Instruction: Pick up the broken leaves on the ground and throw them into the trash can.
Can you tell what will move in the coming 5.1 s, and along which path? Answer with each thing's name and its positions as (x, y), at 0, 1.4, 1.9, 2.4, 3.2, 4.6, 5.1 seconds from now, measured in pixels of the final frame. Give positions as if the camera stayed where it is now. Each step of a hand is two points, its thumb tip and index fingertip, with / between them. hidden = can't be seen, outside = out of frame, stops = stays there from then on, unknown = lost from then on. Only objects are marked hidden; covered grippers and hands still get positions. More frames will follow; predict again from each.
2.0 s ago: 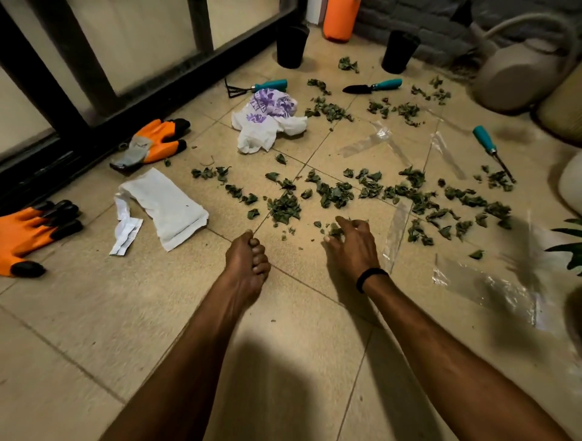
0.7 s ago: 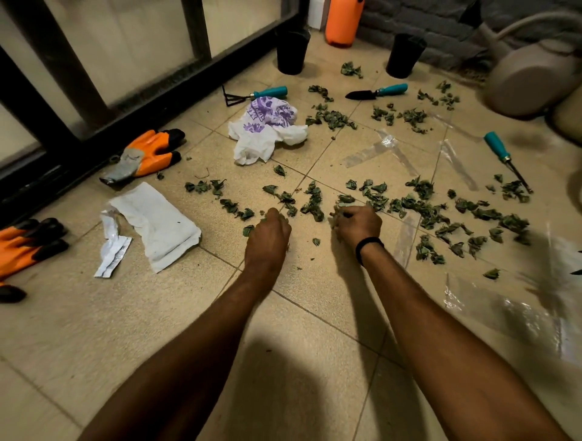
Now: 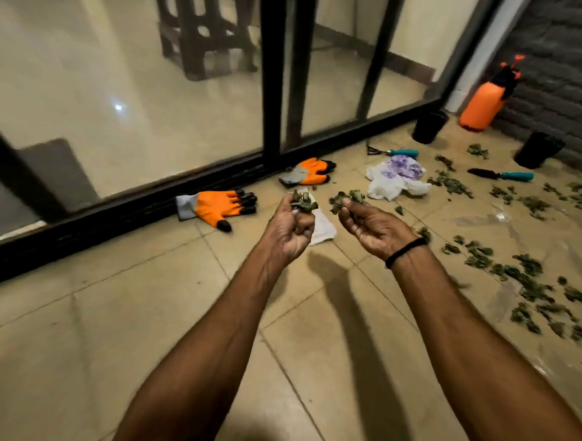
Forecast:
bunch of broken green leaves: (303, 202) hidden outside hidden hidden hidden hidden

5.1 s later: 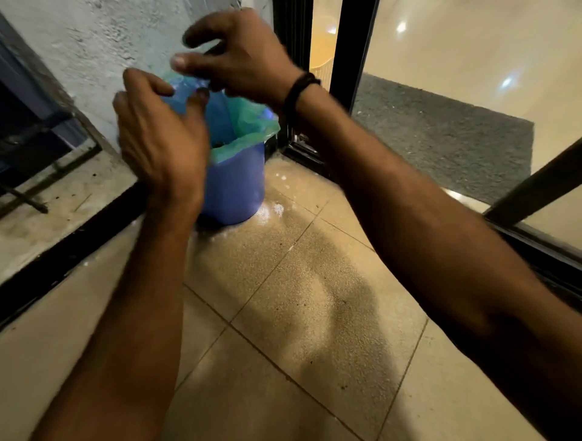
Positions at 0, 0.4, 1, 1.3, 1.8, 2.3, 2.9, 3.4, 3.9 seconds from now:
left hand: (197, 95)/(169, 97) (311, 202)/(306, 188) (320, 208)/(317, 203) (320, 222)/(318, 216) (163, 92)/(137, 88) (134, 131)/(130, 119) (170, 336)/(167, 323) outside (148, 321)/(148, 315)
right hand: (198, 58)/(207, 51) (369, 206)/(369, 203) (359, 210)/(360, 211) (351, 220)/(348, 225) (187, 68)/(206, 68) (209, 99)/(208, 85) (239, 281)/(238, 279) (242, 296)/(239, 293) (197, 370)/(198, 365)

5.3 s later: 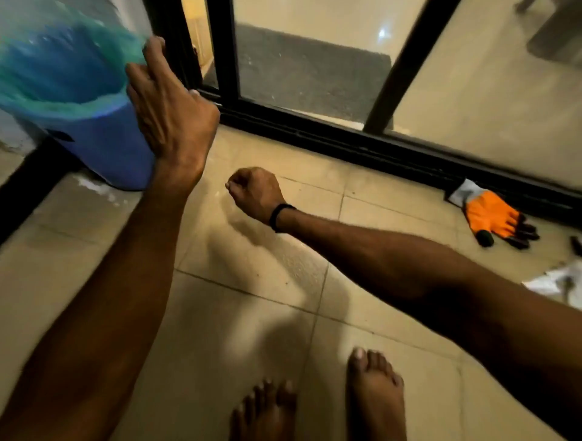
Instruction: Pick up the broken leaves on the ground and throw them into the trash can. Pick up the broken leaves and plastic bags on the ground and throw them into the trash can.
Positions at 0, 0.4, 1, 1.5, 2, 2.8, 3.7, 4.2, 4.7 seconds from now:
left hand: (190, 94)/(157, 43) (349, 191)/(347, 172) outside outside outside outside outside outside outside
right hand: (232, 183)/(232, 190) (350, 223)/(349, 233) outside outside outside outside outside outside outside

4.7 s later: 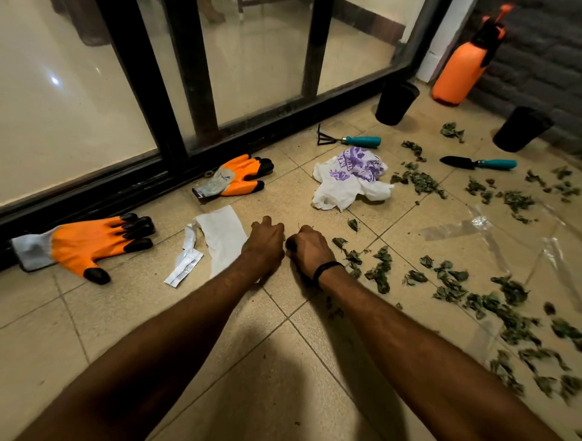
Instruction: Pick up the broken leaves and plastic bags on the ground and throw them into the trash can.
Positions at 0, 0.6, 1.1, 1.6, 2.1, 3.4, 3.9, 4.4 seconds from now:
handful of green leaf pieces: (291, 247) (305, 271) (348, 244) (353, 262) (348, 227) (387, 277) (368, 283) (382, 282)
left hand: (280, 247)/(279, 236) (282, 237)/(286, 235) (299, 243)/(303, 237) (335, 251)/(341, 250) (329, 261)/(333, 265) (363, 298)/(360, 284) (335, 283)/(338, 284) (353, 312)/(348, 298)
right hand: (293, 249)/(293, 248) (302, 280)/(304, 274) (350, 238)/(351, 233) (357, 251)/(356, 253) (349, 231)/(345, 228) (384, 266)/(383, 265) (355, 296)/(359, 274) (372, 289)/(370, 285)

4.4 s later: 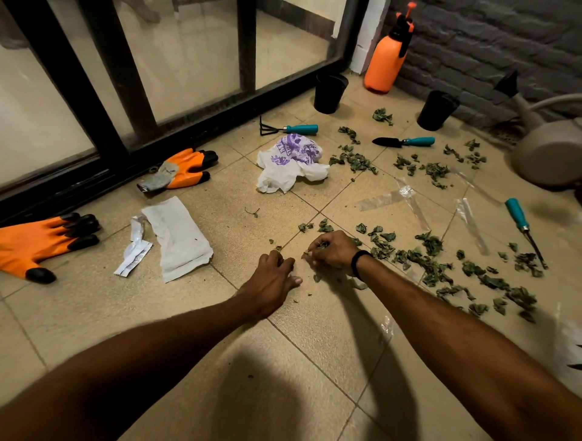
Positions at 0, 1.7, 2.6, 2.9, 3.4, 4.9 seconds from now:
handful of green leaf pieces: (319, 247) outside hidden hidden hidden hidden
left hand: (296, 276)/(292, 266) outside unknown
right hand: (311, 255)/(310, 252) outside unknown

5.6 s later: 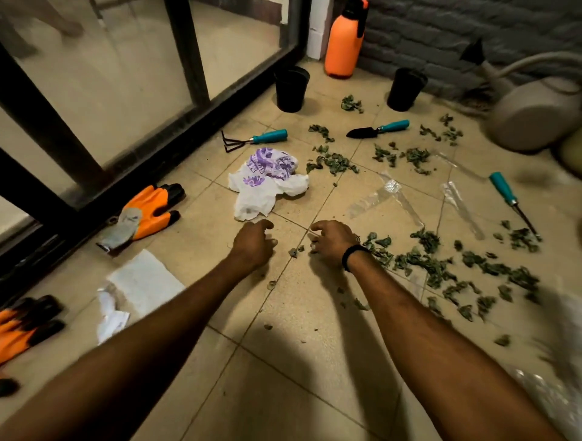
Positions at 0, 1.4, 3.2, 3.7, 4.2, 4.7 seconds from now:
small bunch of leaf scraps: (296, 251) (242, 246) hidden hidden (298, 309) (297, 309)
left hand: (277, 243)/(274, 227) (241, 251)/(237, 242) (258, 315)/(254, 311) (265, 317)/(267, 319) (304, 303)/(303, 304) (301, 305)/(310, 301)
right hand: (313, 248)/(312, 229) (283, 251)/(282, 255) (284, 279)/(278, 280) (360, 280)/(356, 274) (358, 303)/(368, 308) (364, 295)/(359, 305)

